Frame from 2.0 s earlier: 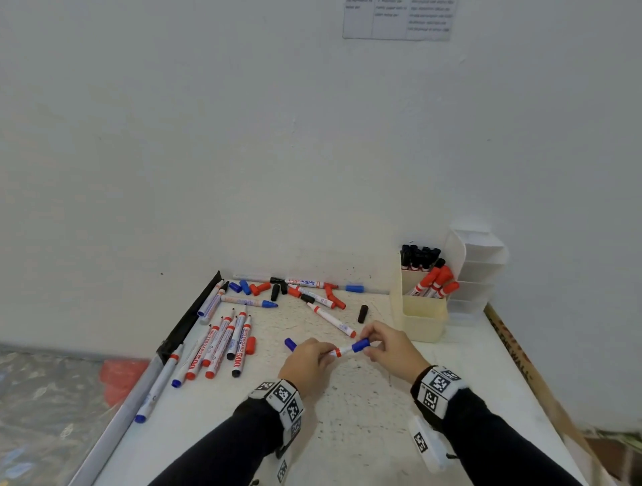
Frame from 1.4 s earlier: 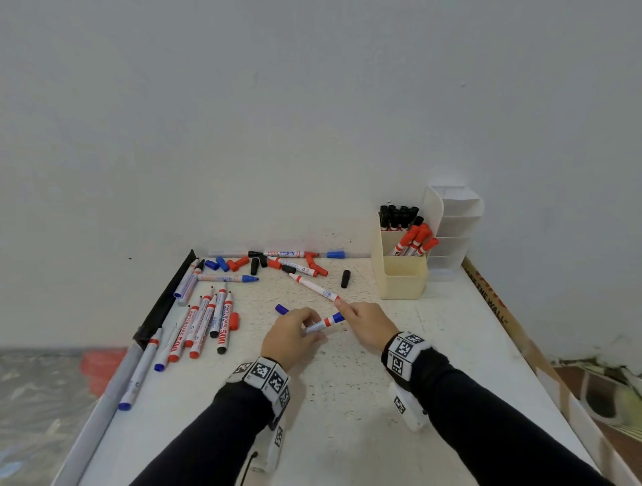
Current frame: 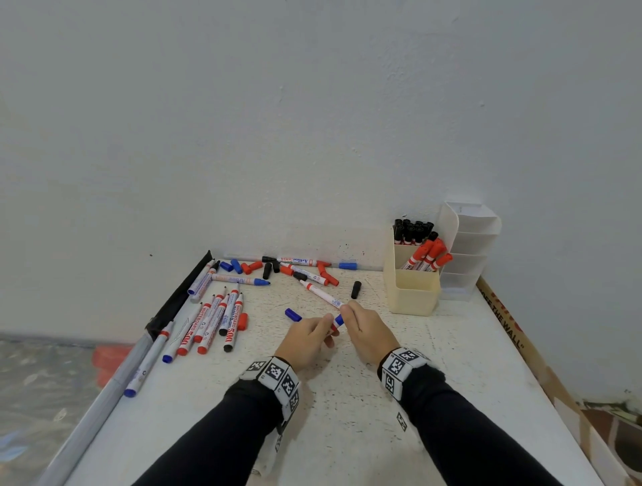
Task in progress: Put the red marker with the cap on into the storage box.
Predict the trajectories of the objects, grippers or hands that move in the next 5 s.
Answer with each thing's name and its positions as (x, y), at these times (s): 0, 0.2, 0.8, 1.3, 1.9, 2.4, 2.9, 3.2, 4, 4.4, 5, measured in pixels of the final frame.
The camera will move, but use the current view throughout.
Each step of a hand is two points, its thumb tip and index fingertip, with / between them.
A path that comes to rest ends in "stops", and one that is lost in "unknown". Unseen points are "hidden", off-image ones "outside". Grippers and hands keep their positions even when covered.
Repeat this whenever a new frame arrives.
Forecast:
blue-capped marker: (334, 325) (320, 338) (349, 309) (430, 230) (410, 276) (396, 279) stops
black marker: (228, 312) (228, 312) hidden hidden (227, 302) (222, 307) (223, 302) (234, 297) (248, 296) (268, 298) (306, 299)
black marker cap: (300, 276) (300, 276) (300, 276) (300, 276) (300, 276) (300, 276) (300, 276) (305, 273) (319, 266) (305, 274) (323, 288)
left hand: (331, 312)/(339, 336) (305, 309)/(309, 308) (253, 314)/(232, 293) (256, 314)/(238, 318) (247, 315)/(242, 322) (226, 317)/(217, 309) (223, 312)/(218, 304) (234, 308)/(230, 298) (248, 308)/(244, 299) (248, 308)/(258, 296) (308, 298)/(300, 313)
right hand: (340, 304)/(340, 320) (345, 302)/(342, 317) (373, 282)/(368, 290) (443, 208)/(441, 207) (398, 280)/(400, 279) (281, 323)/(267, 305) (295, 295)/(293, 278) (288, 284)/(292, 264) (312, 268)/(316, 266) (302, 277)/(298, 270) (321, 268)/(319, 292)

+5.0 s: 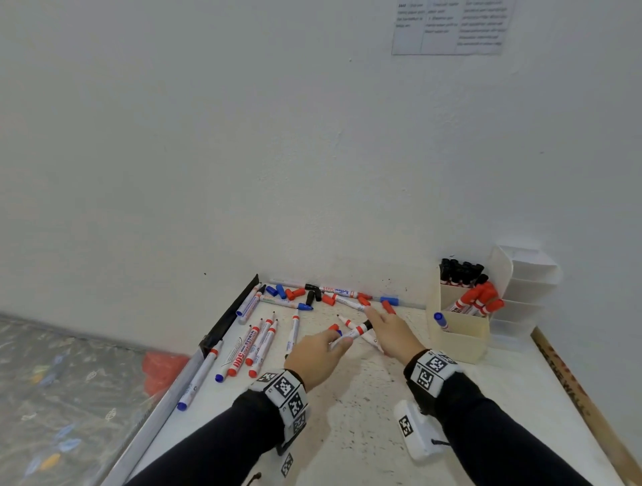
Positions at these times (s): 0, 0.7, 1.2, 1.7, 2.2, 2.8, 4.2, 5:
black marker: (350, 335) (469, 264) (484, 267) (485, 249) (487, 244) (494, 247) (482, 257) (484, 255)
red marker: (370, 340) (370, 340) (360, 325) (357, 323) (361, 326) (361, 326) (366, 326) (370, 325)
black marker cap: (367, 325) (490, 243) (496, 248) (491, 231) (491, 226) (499, 223) (497, 237) (500, 236)
left hand: (353, 334)/(343, 348) (395, 341)/(386, 332) (394, 352)/(389, 340) (365, 343)/(358, 335) (366, 343)/(355, 326) (368, 341)/(357, 334) (370, 339)/(361, 330) (373, 340)/(365, 330)
right hand: (367, 305)/(363, 328) (482, 240)/(475, 240) (491, 245)/(486, 244) (490, 233)/(492, 229) (490, 230)/(491, 223) (497, 229)/(497, 219) (494, 238)/(495, 234) (499, 239)/(498, 232)

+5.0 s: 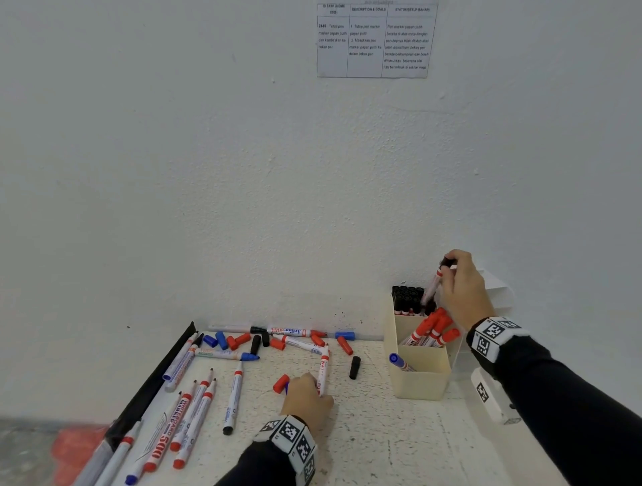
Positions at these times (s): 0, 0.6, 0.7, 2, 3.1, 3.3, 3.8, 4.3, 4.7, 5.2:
black marker: (433, 284) (435, 274) (443, 268) (439, 279) (423, 292) (425, 295) hidden hidden hidden hidden
red marker: (323, 373) (319, 371) (319, 371) (324, 372) (323, 373) (324, 374) (322, 373) (322, 374) (312, 371) (291, 378)
black marker cap: (447, 263) (439, 252) (448, 242) (450, 249) hidden hidden hidden hidden hidden hidden
left hand: (327, 391)/(317, 379) (322, 388)/(314, 375) (323, 387)/(314, 375) (328, 390)/(320, 377) (325, 392)/(318, 379) (326, 392)/(318, 378) (325, 391)/(317, 380) (325, 392)/(318, 380) (315, 388)/(307, 376) (295, 398)/(286, 386)
right hand: (446, 266)/(444, 258) (436, 256)/(438, 248) (445, 248)/(447, 238) (445, 254)/(448, 241) (426, 287)/(428, 285) (428, 292)/(436, 292) (429, 299)/(431, 298) (422, 305)/(427, 300) (391, 306)/(401, 283) (383, 327)/(389, 318)

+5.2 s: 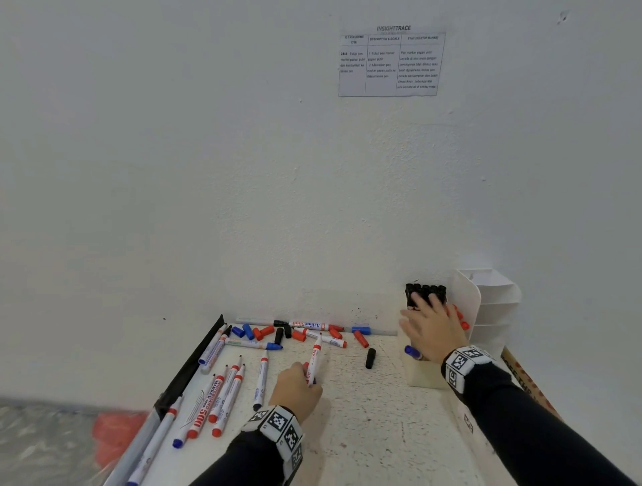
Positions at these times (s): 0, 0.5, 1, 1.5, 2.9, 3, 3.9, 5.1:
red marker: (313, 363) (309, 362) (289, 360) (245, 363) (289, 378) (290, 377) (316, 361) hidden
red marker cap: (303, 369) (303, 369) (303, 369) (304, 370) (321, 350) (322, 348) (325, 352) hidden
left hand: (317, 380)/(309, 370) (315, 382)/(306, 370) (292, 379)/(285, 368) (246, 384)/(242, 373) (271, 397)/(279, 377) (273, 397)/(281, 378) (316, 357)/(308, 392) (263, 376)/(258, 374)
right hand: (397, 318)/(402, 312) (466, 298)/(471, 299) (459, 292)/(478, 287) (303, 373)/(297, 354) (320, 352)/(310, 345) (323, 349)/(313, 342) (320, 336)/(322, 354) (381, 304)/(379, 302)

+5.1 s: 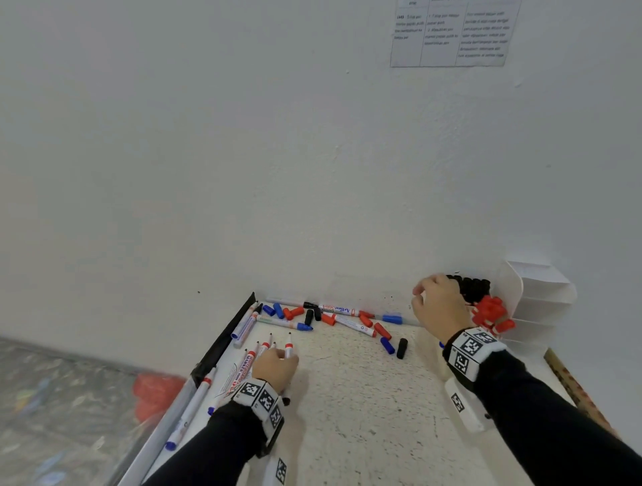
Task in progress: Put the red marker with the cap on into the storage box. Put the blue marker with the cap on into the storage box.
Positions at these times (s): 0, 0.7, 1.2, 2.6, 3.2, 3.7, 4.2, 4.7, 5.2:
black marker: (288, 366) (266, 366) (286, 365) (323, 387) (323, 385) (349, 389) (356, 389) (355, 376) (508, 294)
blue marker cap: (387, 346) (368, 343) (363, 333) (370, 340) stops
black marker cap: (401, 348) (401, 348) hidden outside (415, 338) (424, 334) stops
black marker cap: (309, 317) (309, 317) (309, 317) (367, 468) (400, 350) (378, 368) (374, 378) (360, 367) (547, 267)
left hand: (294, 356)/(288, 353) (271, 351)/(268, 351) (289, 352)/(282, 341) (322, 385)/(317, 388) (326, 388)/(321, 381) (348, 390)/(352, 378) (349, 387)/(357, 385) (361, 368)/(349, 399) (282, 384)/(270, 358)
right hand: (419, 294)/(416, 292) (375, 350)/(365, 338) (362, 330)/(363, 316) (361, 477)/(385, 461) (403, 359)/(398, 341) (376, 375)/(373, 362) (373, 383)/(365, 375) (352, 345)/(360, 370) (534, 265)/(528, 261)

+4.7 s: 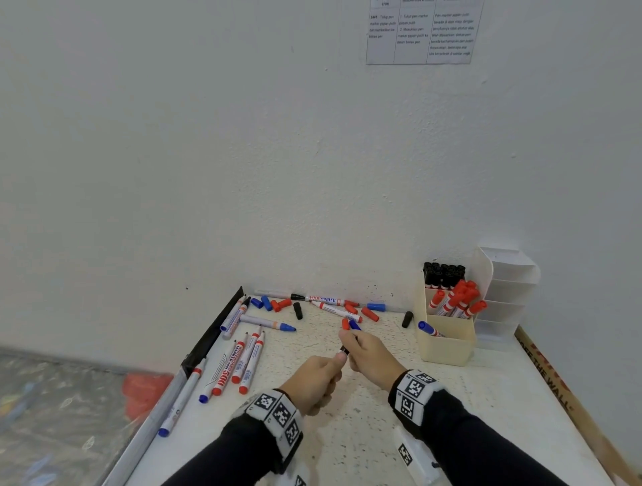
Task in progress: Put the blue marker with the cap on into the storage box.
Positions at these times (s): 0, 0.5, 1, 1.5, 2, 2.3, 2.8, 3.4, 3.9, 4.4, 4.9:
black marker: (340, 357) (477, 275) (506, 271) (501, 273) (520, 278) stops
red marker: (252, 365) (252, 365) (267, 347) (265, 354) (261, 347) (258, 334) (292, 341) (305, 348) (324, 354) (455, 284) (443, 289)
black marker cap: (345, 349) (512, 248) (521, 266) (529, 272) (537, 278) stops
red marker cap: (345, 324) (345, 324) (345, 324) (345, 324) (344, 325) (342, 333) (328, 330) (334, 335) (400, 297) (468, 257) (451, 283)
left hand: (346, 349)/(335, 378) (272, 370)/(260, 347) (267, 360)/(255, 329) (272, 366)/(263, 371) (274, 361)/(266, 352) (271, 356)/(268, 347) (289, 360)/(296, 346) (315, 356)/(311, 350) (326, 348)/(326, 375) (267, 362)/(254, 355) (254, 355)/(244, 339)
right hand: (337, 328)/(344, 351) (499, 247)/(494, 243) (521, 268)/(525, 261) (495, 279)/(503, 262) (333, 330)/(336, 313) (336, 333)/(340, 322) (325, 334)/(315, 325) (328, 317)/(333, 337) (332, 317)/(333, 337) (461, 255)/(460, 256) (447, 286)/(446, 280)

